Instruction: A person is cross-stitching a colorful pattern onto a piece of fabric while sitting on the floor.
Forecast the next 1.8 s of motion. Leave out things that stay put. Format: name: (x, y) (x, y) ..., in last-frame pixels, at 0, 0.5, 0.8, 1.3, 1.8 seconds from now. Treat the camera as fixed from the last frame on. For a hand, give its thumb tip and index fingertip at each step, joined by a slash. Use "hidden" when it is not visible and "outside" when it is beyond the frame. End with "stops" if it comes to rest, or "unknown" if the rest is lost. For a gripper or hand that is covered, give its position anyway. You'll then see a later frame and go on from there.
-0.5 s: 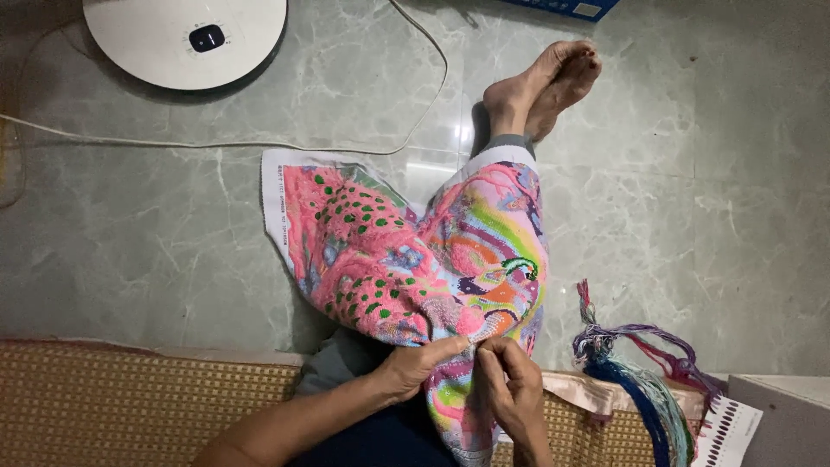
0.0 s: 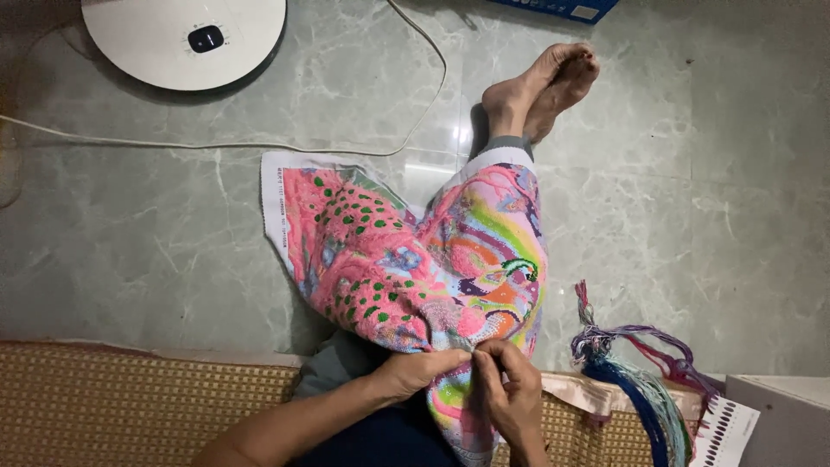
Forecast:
sewing needle with thread: (472, 352) (462, 340) (485, 325) (646, 279) (515, 341)
left hand: (462, 358)/(470, 357) (465, 358)/(474, 348) (470, 360)/(485, 344) (465, 367)/(478, 349) (464, 362)/(476, 361)
right hand: (477, 358)/(475, 355) (465, 356)/(460, 338) (495, 324)/(493, 325) (736, 264)/(730, 263) (532, 337)/(526, 339)

